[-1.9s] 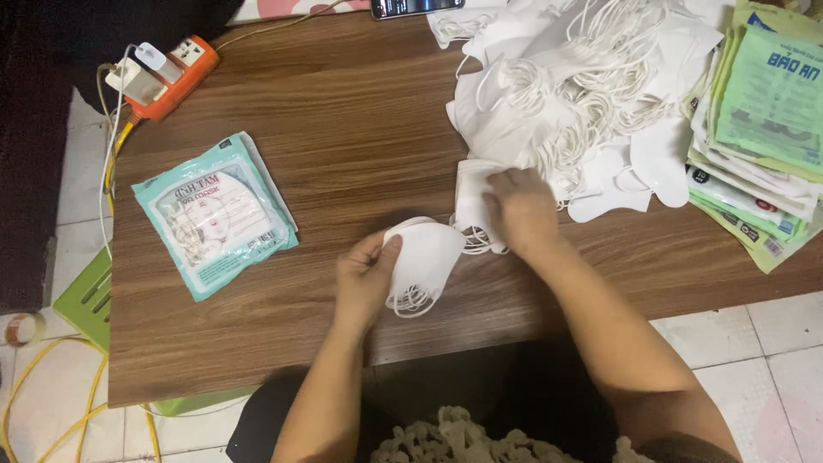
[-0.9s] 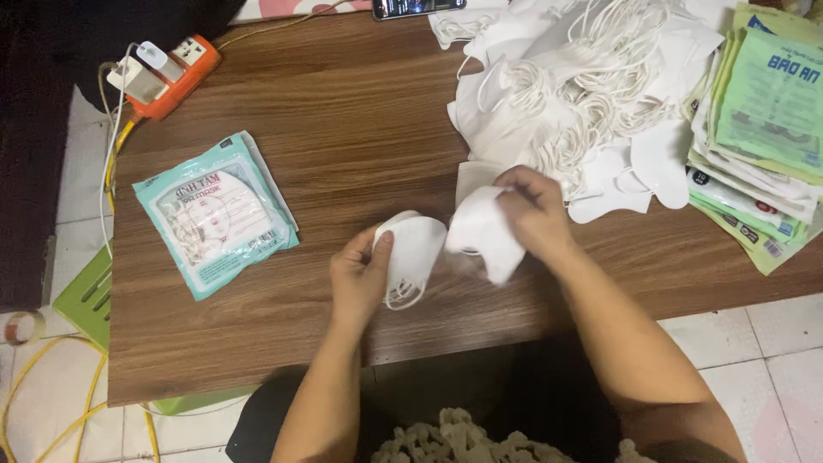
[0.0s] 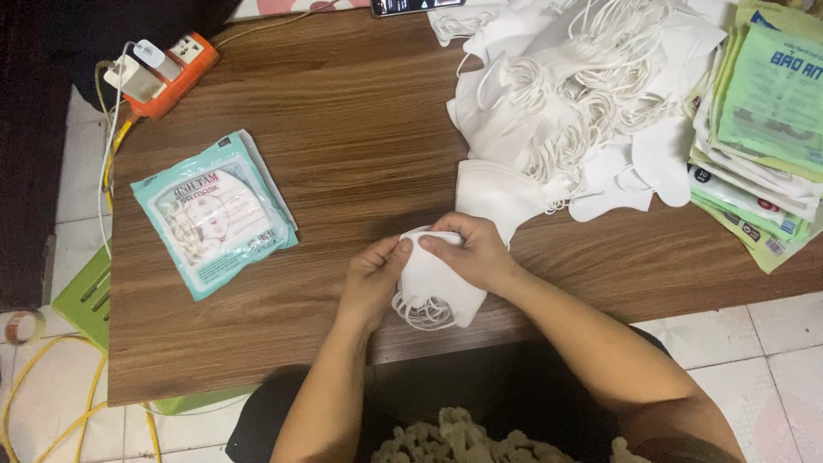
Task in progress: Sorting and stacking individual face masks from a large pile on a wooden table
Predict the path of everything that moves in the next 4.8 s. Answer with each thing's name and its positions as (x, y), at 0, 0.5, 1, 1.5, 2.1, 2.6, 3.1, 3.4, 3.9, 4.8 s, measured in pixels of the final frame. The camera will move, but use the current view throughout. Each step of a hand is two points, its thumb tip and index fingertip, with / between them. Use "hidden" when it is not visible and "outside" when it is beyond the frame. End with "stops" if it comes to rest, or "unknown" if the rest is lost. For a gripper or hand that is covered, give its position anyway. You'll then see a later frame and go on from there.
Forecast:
stack of white face masks: (424, 277) (423, 260) (423, 260) (409, 259) (423, 277) (427, 277) (428, 263) (429, 265) (417, 260) (416, 278)
white face mask: (496, 192) (496, 192) (479, 203) (463, 260) (440, 278) (444, 278) hidden hidden hidden hidden
white face mask: hidden hidden hidden (490, 196) (490, 196) (490, 196) (490, 196) (490, 196) (484, 219) (449, 288)
left hand: (411, 240)/(420, 239) (398, 237)/(400, 230) (395, 237)/(397, 229) (396, 236)/(398, 228) (413, 245)/(419, 237) (408, 245)/(418, 237) (400, 240)/(402, 231) (402, 243)/(403, 232) (390, 238)/(389, 225) (411, 248)/(419, 234)
right hand: (425, 243)/(430, 236) (487, 199)/(486, 179) (491, 199)/(490, 186) (457, 222)/(442, 219) (430, 256)/(434, 255) (430, 254)/(434, 254) (484, 197)/(486, 185) (487, 202)/(490, 182) (495, 200)/(492, 185) (427, 255)/(438, 261)

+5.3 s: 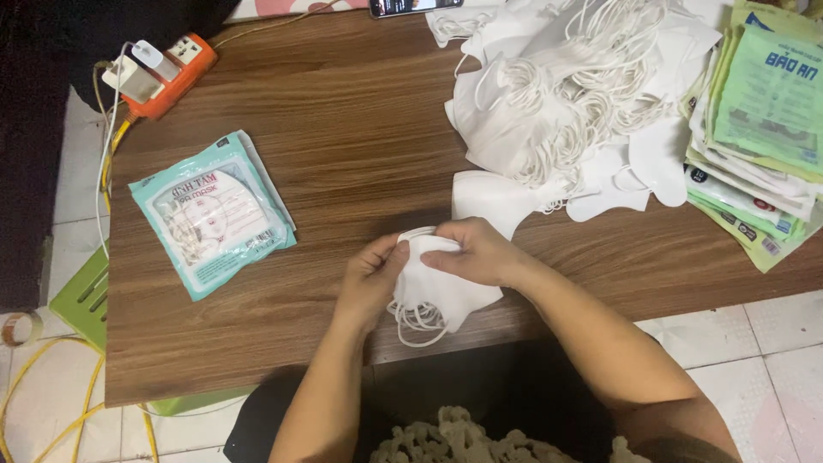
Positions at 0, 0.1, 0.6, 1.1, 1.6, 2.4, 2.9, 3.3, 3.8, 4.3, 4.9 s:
stack of white face masks: (422, 278) (422, 278) (419, 261) (419, 262) (406, 256) (406, 264) (421, 280) (425, 282) (428, 273) (426, 257) (428, 255)
white face mask: (444, 280) (445, 279) (424, 261) hidden hidden hidden hidden hidden hidden hidden hidden
white face mask: (491, 198) (491, 198) (491, 198) (491, 198) (476, 205) (452, 279) (438, 281) (437, 284) hidden hidden hidden
left hand: (407, 245)/(416, 236) (412, 244)/(419, 236) (393, 238)/(396, 228) (386, 237)/(388, 227) (377, 232)/(375, 221) (405, 240)/(406, 229) (410, 243)/(417, 233) (420, 250)/(420, 236) (409, 245)/(405, 220) (402, 257)/(407, 230) (407, 259)/(411, 230)
right hand: (425, 257)/(436, 259) (424, 255)/(435, 257) (461, 238)/(457, 235) (488, 205)/(488, 184) (482, 199)/(482, 171) (436, 244)/(432, 248) (427, 248)/(426, 241) (426, 247)/(426, 238) (426, 256)/(430, 234) (486, 204)/(485, 180) (487, 216)/(488, 192)

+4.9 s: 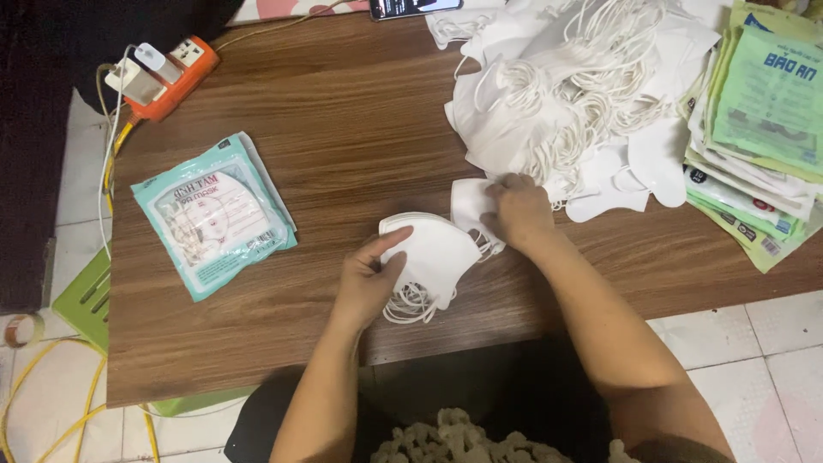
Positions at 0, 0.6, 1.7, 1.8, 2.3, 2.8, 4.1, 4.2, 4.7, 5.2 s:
stack of white face masks: (428, 256) (422, 253) (424, 251) (423, 251) (421, 251) (412, 249) (419, 273) (417, 274) (408, 257) (421, 276)
white face mask: (473, 208) (473, 208) (473, 208) (473, 208) (481, 212) (485, 201) (435, 272) (433, 275) (448, 240) (459, 272)
left hand: (407, 260)/(411, 231) (403, 256)/(407, 229) (403, 256)/(407, 226) (403, 255)/(407, 226) (402, 255)/(406, 226) (390, 252)/(398, 225) (404, 238)/(418, 239) (405, 238)/(419, 238) (395, 236)/(403, 234) (418, 246)/(428, 246)
right hand: (487, 217)/(488, 193) (491, 214)/(493, 182) (491, 217)/(496, 192) (489, 216)/(492, 191) (493, 221)/(490, 189) (497, 192)/(506, 182) (424, 251)/(417, 233) (419, 262)/(415, 228) (454, 228)/(455, 216) (436, 252)/(438, 242)

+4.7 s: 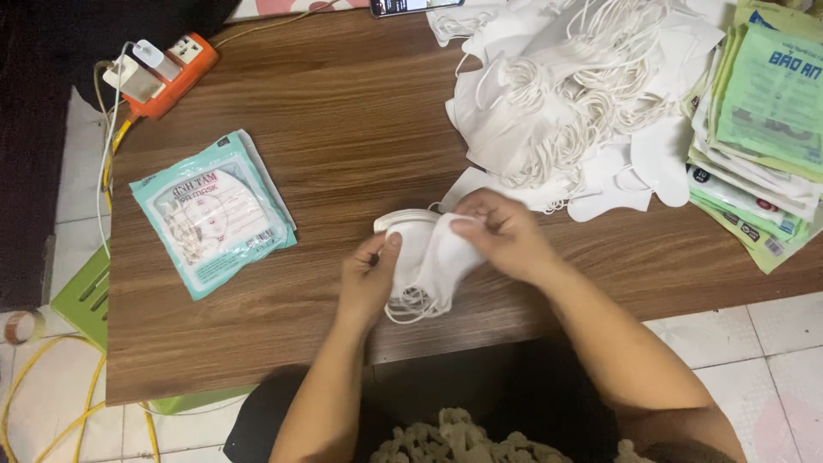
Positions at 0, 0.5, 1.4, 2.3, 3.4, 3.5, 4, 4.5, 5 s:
stack of white face masks: (409, 257) (422, 277) (420, 259) (422, 261) (433, 264) (434, 263) (372, 228) (384, 233) (384, 233)
small stack of white face masks: hidden hidden hidden hidden hidden hidden (411, 278) (457, 213) (456, 236)
white face mask: (451, 256) (452, 283) hidden hidden hidden hidden hidden hidden hidden
white face mask: (471, 186) (471, 186) (471, 186) (483, 201) (446, 267) (442, 264) hidden hidden hidden
left hand: (396, 236)/(404, 234) (419, 246)/(429, 246) (394, 240)/(402, 235) (399, 240)/(405, 234) (419, 242)/(421, 237) (413, 242)/(414, 239) (327, 220)/(333, 213) (344, 221)/(353, 217) (343, 221)/(352, 217)
right hand: (455, 229)/(456, 216) (437, 253)/(439, 243) (486, 199)/(487, 190) (502, 185)/(497, 181) (442, 233)/(452, 238) (451, 219)/(457, 221) (408, 277)/(401, 259) (465, 239)/(458, 228) (454, 245)/(460, 187)

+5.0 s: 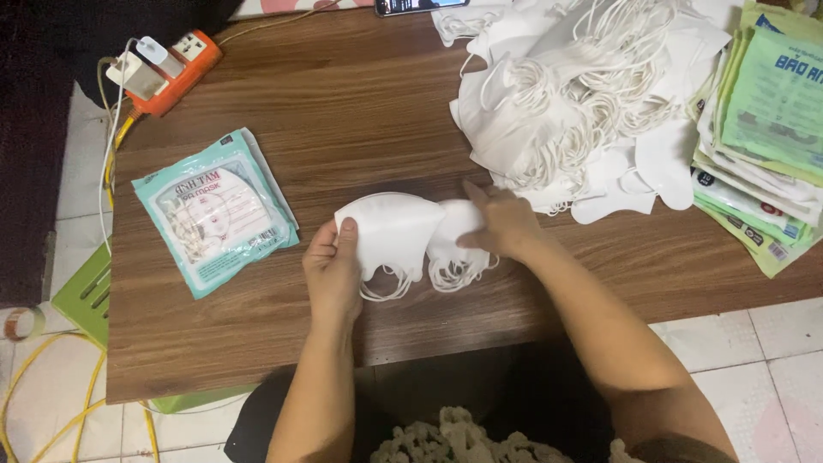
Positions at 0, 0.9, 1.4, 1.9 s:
stack of white face masks: (388, 233) (402, 239) (401, 238) (414, 253)
small stack of white face masks: (460, 237) (487, 189) stops
white face mask: hidden hidden (486, 187) (438, 246)
left hand: (347, 220)/(356, 217) (364, 222)/(372, 219) (364, 222)/(372, 219) (391, 233)/(398, 226)
right hand: (458, 246)/(463, 187) (505, 191)/(506, 157) (502, 177)/(500, 173) (451, 224)/(452, 228)

